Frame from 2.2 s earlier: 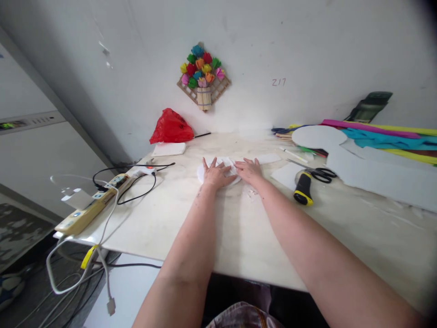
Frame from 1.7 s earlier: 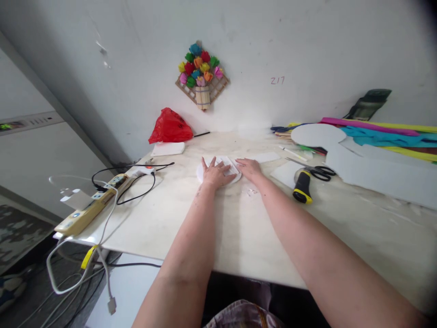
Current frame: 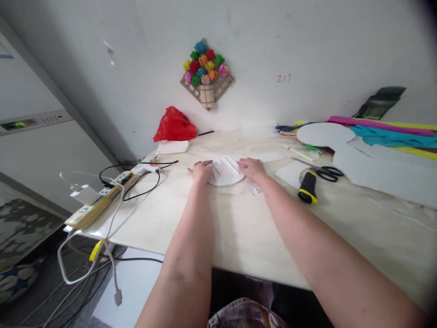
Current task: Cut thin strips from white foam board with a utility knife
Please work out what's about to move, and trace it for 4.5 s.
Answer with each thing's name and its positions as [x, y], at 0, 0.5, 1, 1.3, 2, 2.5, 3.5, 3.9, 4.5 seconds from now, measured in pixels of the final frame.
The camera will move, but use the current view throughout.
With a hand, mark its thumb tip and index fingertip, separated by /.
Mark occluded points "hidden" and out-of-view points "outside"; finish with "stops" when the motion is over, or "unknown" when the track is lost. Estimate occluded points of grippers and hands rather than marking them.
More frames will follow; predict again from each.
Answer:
white foam paddle shape with strips: [231, 169] [231, 169] [231, 169] [231, 169] [231, 169] [229, 169] [221, 170] [221, 166] [216, 167]
left hand: [208, 169]/[211, 162] [208, 169]/[212, 166] [210, 170]/[213, 165] [209, 172]/[213, 165] [195, 166]/[193, 158] [193, 165]/[197, 159] [185, 166]/[186, 163] [193, 160]/[192, 155] [254, 193]/[249, 166]
right hand: [240, 167]/[236, 164] [238, 167]/[238, 160] [238, 167]/[238, 161] [238, 167]/[238, 161] [246, 157]/[243, 154] [249, 156]/[245, 153] [234, 160]/[231, 153] [241, 152]/[239, 148] [257, 146]/[250, 146]

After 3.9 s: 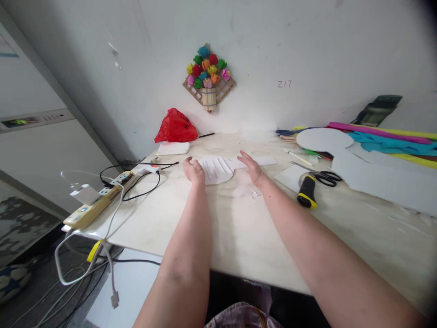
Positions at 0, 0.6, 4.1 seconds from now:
left hand: [193, 162]/[192, 157] [254, 196]/[249, 169] [254, 171]/[249, 168]
right hand: [242, 155]/[239, 151] [257, 150]/[251, 150] [285, 164]/[281, 163]

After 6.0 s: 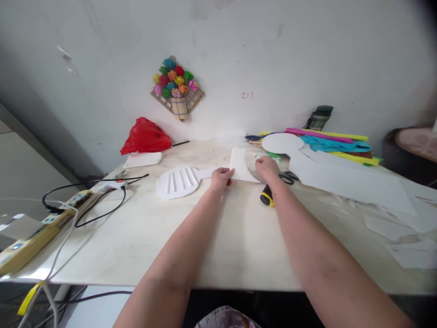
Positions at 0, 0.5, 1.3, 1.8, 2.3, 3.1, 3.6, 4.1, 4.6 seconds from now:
white foam offcut with curved edge: [240, 168] [234, 168] [227, 164] [227, 158] [248, 149] [255, 158] [254, 155] [254, 152] [226, 164]
yellow and black utility knife: [267, 193] [267, 193] [267, 193] [267, 193] [267, 193] [263, 187] [262, 183] [258, 181] [258, 183]
black-handled scissors: [285, 176] [285, 176] [285, 176] [285, 176] [285, 176] [297, 183] [300, 184] stops
left hand: [236, 169]/[229, 172] [234, 169]/[229, 174] [226, 166]/[223, 172] [232, 163]/[228, 171] [241, 171]/[238, 171] [259, 193]/[259, 186] [259, 190]/[255, 183] [256, 181]/[249, 176] [223, 165]/[223, 167]
right hand: [257, 165]/[255, 163] [236, 164]/[237, 166] [242, 167]/[244, 172] [243, 161]/[249, 166] [258, 157]/[258, 161] [263, 161]/[262, 158] [262, 159]/[260, 155] [261, 158]/[257, 155] [250, 164]/[245, 163]

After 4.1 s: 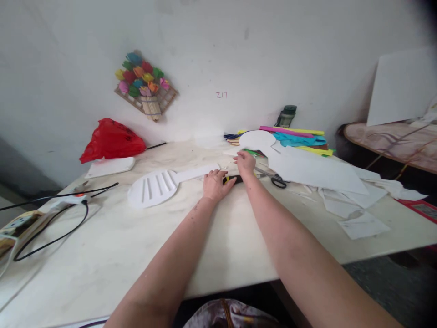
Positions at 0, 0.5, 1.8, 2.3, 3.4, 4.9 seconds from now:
white foam offcut with curved edge: [232, 151] [204, 165] [194, 164] [191, 163] [198, 176] [197, 177]
yellow and black utility knife: [236, 179] [236, 181] [234, 177] [233, 144] [225, 155] [239, 159]
left hand: [234, 180]/[228, 175] [201, 166]/[202, 169] [195, 166]/[193, 171] [190, 166]/[190, 172] [195, 176]/[189, 172] [197, 180]/[190, 173]
right hand: [239, 157]/[235, 154] [227, 164]/[223, 163] [235, 181]/[228, 177] [227, 151]/[231, 144] [225, 142]/[220, 152] [230, 152]/[229, 157]

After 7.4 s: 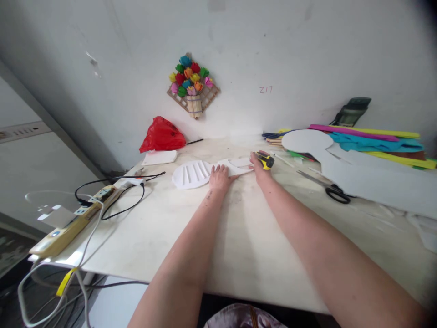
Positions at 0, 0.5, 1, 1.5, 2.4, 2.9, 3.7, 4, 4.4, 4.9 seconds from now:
white foam offcut with curved edge: [234, 169] [245, 178] [244, 179] [243, 179] stops
yellow and black utility knife: [264, 159] [276, 158] [272, 154] [263, 154] [263, 162] [258, 164] stops
left hand: [235, 174]/[229, 169] [250, 185]/[240, 180] [251, 190]/[239, 179] [250, 189]/[238, 176] [247, 190]/[226, 165] [246, 189]/[227, 164] [242, 186]/[230, 175] stops
right hand: [253, 154]/[259, 152] [262, 152]/[268, 152] [252, 152]/[258, 149] [245, 157]/[245, 155] [241, 162]/[245, 160] [239, 164]/[240, 165] [237, 166]/[238, 166] stops

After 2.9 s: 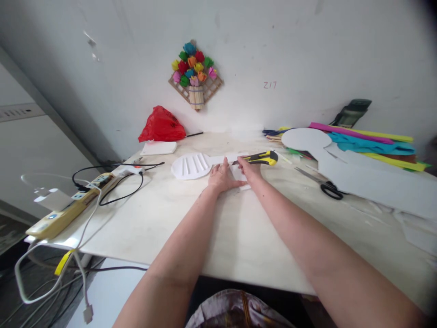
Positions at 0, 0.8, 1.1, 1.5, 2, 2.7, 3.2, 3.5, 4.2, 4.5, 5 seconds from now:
left hand: [244, 182]/[226, 158] [241, 180]/[229, 169] stops

